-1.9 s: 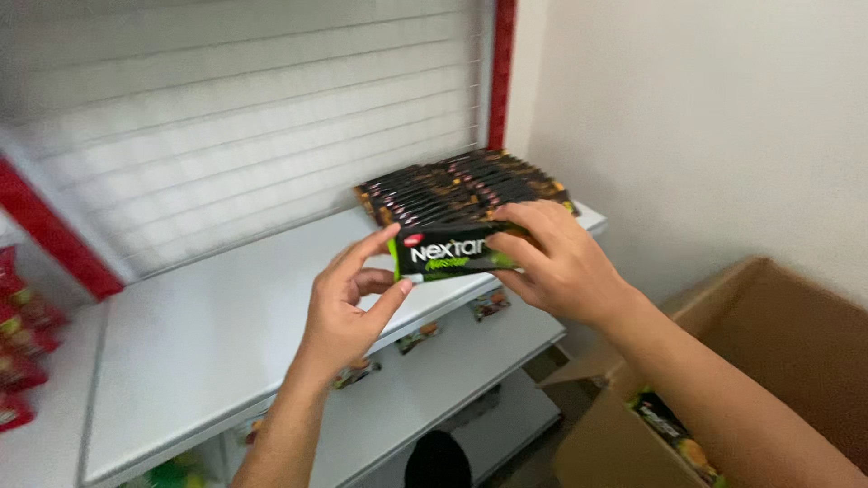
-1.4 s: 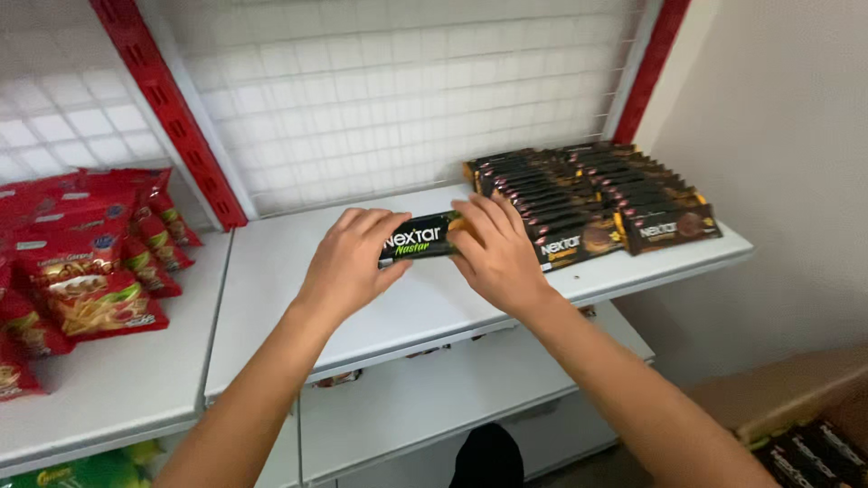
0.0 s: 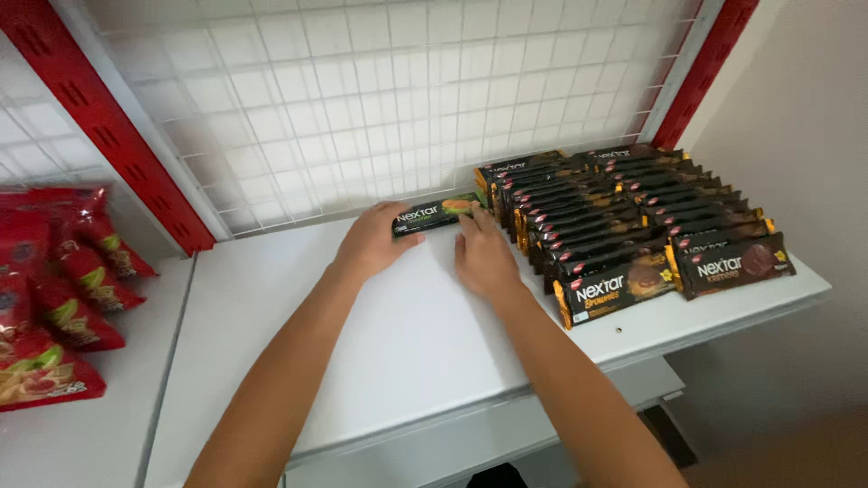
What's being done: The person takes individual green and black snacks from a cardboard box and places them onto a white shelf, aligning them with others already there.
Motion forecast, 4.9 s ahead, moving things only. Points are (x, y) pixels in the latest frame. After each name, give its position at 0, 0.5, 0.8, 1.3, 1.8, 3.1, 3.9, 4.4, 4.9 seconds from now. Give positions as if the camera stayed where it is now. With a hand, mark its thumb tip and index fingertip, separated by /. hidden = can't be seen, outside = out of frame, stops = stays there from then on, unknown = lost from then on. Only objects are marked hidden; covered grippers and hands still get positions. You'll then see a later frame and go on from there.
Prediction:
green and black Nextar snack pack: outside outside outside outside outside outside outside outside (539, 316)
left hand: (420, 236)/(411, 208) (505, 240)/(505, 218) (846, 397)/(859, 387) outside outside outside outside outside (455, 341)/(425, 264)
right hand: (461, 234)/(461, 215) (556, 302)/(548, 277) (841, 465)/(845, 425) outside outside outside outside outside (626, 347)/(662, 277)

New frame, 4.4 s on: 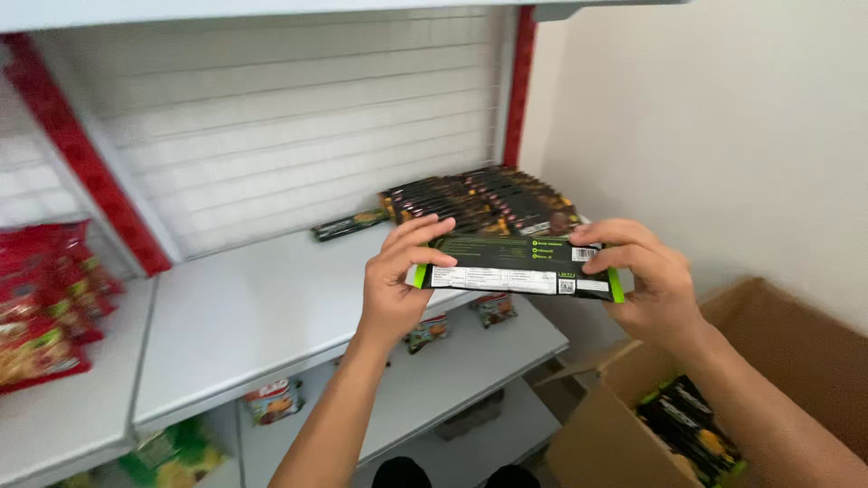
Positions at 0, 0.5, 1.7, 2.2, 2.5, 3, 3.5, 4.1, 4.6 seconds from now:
green and black Nextar snack pack: (518, 266) (388, 225) (340, 221) (344, 227) stops
green and black Nextar snack pack: (684, 451) (684, 451) (684, 451) (684, 451) (684, 451) (684, 451) (668, 443) (648, 461) (684, 420)
left hand: (454, 264)/(455, 265) (346, 250)/(325, 210) (317, 234)/(310, 217) (317, 203)/(315, 198) (423, 212)/(426, 212) (687, 328)/(689, 330) (690, 353)/(694, 352) (675, 360)/(676, 359) (684, 359)/(687, 358)
right hand: (585, 272)/(582, 273) (438, 236)/(445, 194) (380, 217)/(382, 220) (390, 240)/(385, 233) (523, 295)/(517, 279) (751, 401)/(746, 387) (701, 466)/(701, 462) outside/(665, 473) (705, 460)/(706, 440)

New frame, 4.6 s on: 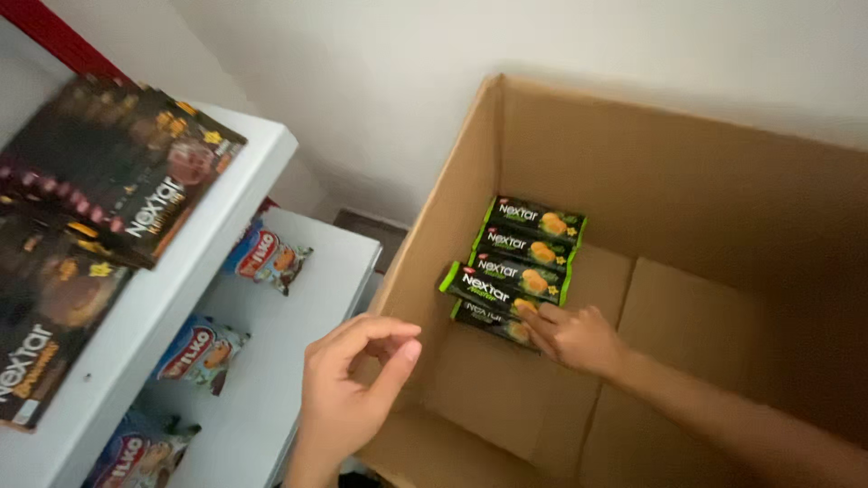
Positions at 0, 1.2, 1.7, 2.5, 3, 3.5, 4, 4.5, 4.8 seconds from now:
green and black Nextar snack pack: (496, 294) outside hidden outside outside outside outside outside outside
left hand: (414, 343)/(417, 339) (316, 381)/(45, 207) outside outside outside outside outside outside outside
right hand: (528, 328)/(522, 306) (745, 318)/(857, 170) outside outside outside outside outside outside outside

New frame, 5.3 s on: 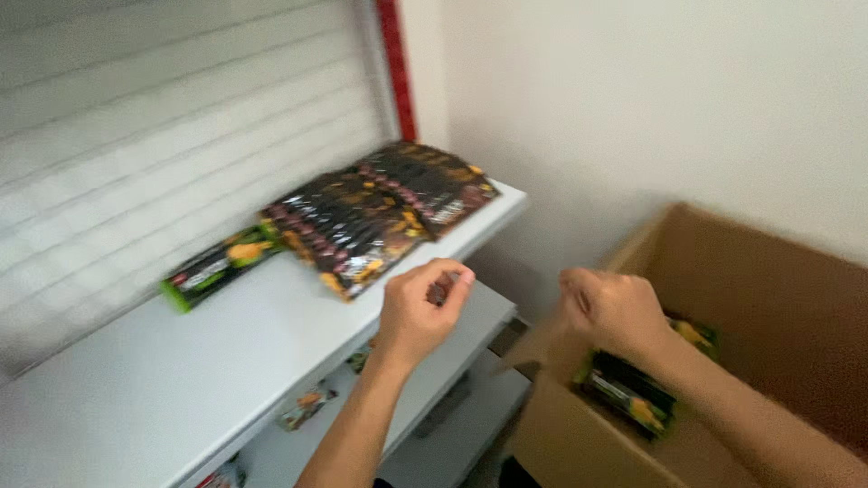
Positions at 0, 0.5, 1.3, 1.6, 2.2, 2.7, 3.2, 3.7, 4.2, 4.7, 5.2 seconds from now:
green and black Nextar snack pack: (624, 399) (624, 399) (612, 388) (614, 385) (651, 324) (580, 307) (321, 297) (195, 266) (220, 270) stops
left hand: (466, 275)/(468, 276) (630, 317)/(629, 313) (602, 318)/(604, 315) (609, 319)/(610, 317) (588, 303)/(588, 304) (533, 332)/(507, 263) (252, 355)/(202, 299) (125, 307)/(84, 271) (158, 316)/(136, 285) stops
right hand: (568, 293)/(568, 288) (696, 317)/(694, 323) (639, 418)/(620, 393) (642, 411)/(622, 386) (675, 356)/(666, 336) (628, 348)/(622, 326) (372, 325)/(352, 255) (236, 265)/(201, 234) (251, 257)/(243, 252) (242, 257)/(249, 256) (251, 278)/(247, 266)

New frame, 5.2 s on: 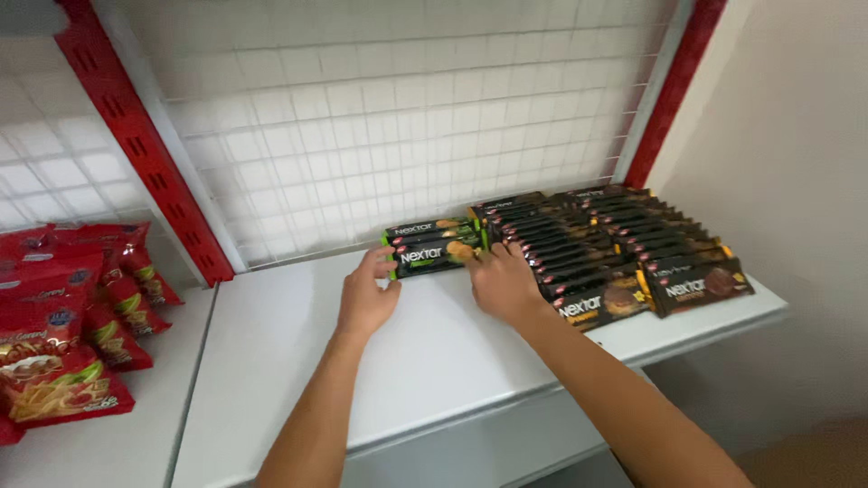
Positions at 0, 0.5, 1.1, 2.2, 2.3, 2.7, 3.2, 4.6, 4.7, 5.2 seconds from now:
green and black Nextar snack pack: outside outside outside outside outside outside outside (440, 256) stops
left hand: (394, 284)/(393, 251) (680, 389)/(680, 382) outside outside outside outside outside (390, 284)/(373, 244) (395, 282)/(379, 247) (392, 284)/(386, 256)
right hand: (476, 282)/(477, 269) (729, 417)/(731, 381) outside outside outside outside outside (492, 261)/(487, 247) (481, 265)/(481, 251) (468, 277)/(473, 257)

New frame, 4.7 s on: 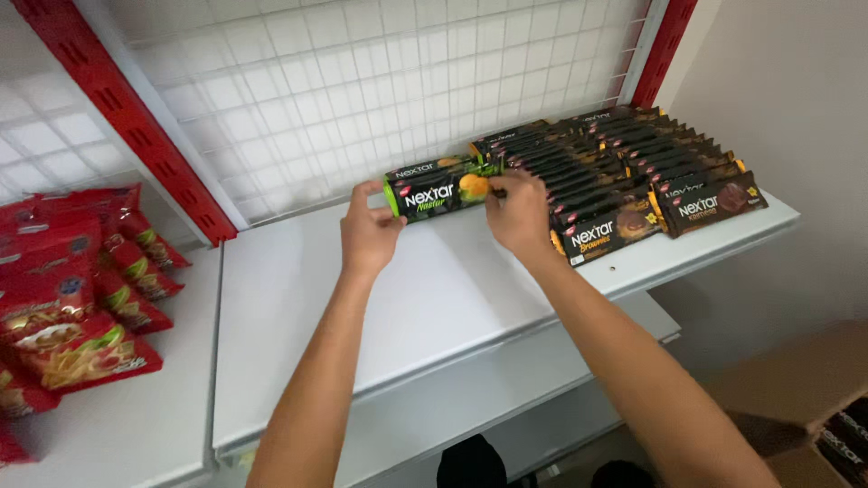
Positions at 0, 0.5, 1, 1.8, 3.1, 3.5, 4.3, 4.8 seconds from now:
green and black Nextar snack pack: outside outside outside outside (772, 487) (853, 480) outside outside
left hand: (402, 222)/(382, 187) (399, 225)/(390, 197) (392, 233)/(395, 214) (867, 385)/outside outside outside outside outside
right hand: (488, 197)/(487, 183) (475, 211)/(478, 191) (472, 227)/(472, 212) outside outside outside outside outside

